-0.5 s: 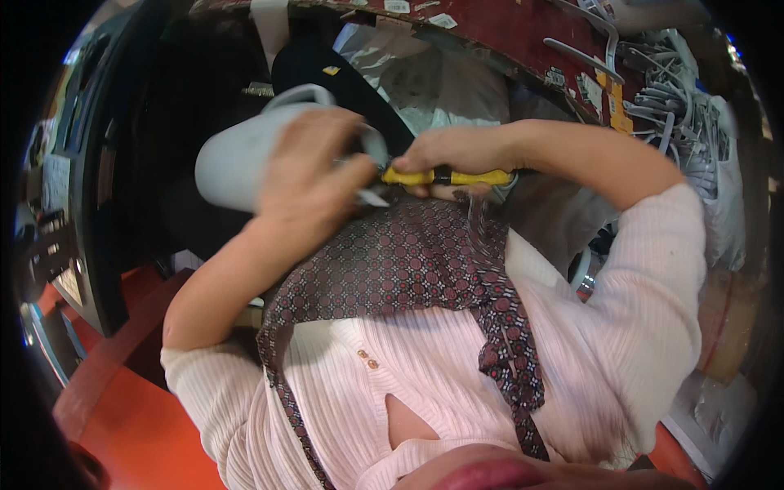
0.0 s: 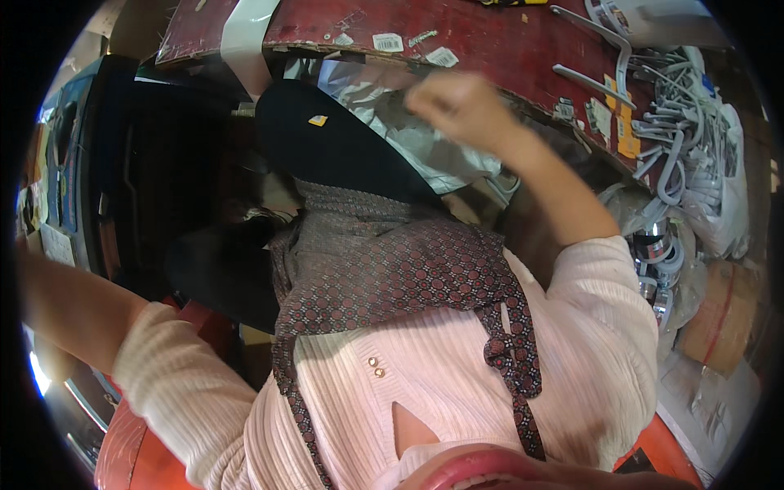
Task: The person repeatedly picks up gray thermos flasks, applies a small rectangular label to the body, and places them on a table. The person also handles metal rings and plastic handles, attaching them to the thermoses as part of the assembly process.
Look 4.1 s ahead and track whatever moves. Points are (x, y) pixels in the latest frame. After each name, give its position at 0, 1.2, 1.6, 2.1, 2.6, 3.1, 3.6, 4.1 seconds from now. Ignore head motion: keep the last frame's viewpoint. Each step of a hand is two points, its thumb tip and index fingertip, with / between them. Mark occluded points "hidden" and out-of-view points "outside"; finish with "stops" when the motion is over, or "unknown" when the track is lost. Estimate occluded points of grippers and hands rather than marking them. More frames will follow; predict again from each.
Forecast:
gray thermos shell: hidden (245, 289) (263, 298) (268, 283) (268, 260) (184, 342) hidden (55, 346)
gray thermos shell: hidden hidden hidden hidden hidden hidden (69, 400) (118, 450)
white sealing ring: hidden (236, 290) (277, 271) (271, 276) (307, 251) hidden hidden hidden
left hand: (49, 202)/(36, 209) (316, 278)/(139, 263) (326, 278)/(160, 285) (315, 259)/(177, 262) (330, 259)/(301, 255) (100, 363)/(103, 339) (80, 399)/(73, 382) (136, 428)/(132, 439)
right hand: (427, 101)/(425, 94) (271, 286)/(225, 310) (304, 276)/(282, 285) (299, 281)/(278, 287) (345, 281)/(314, 267) (255, 260)/(201, 276) unknown

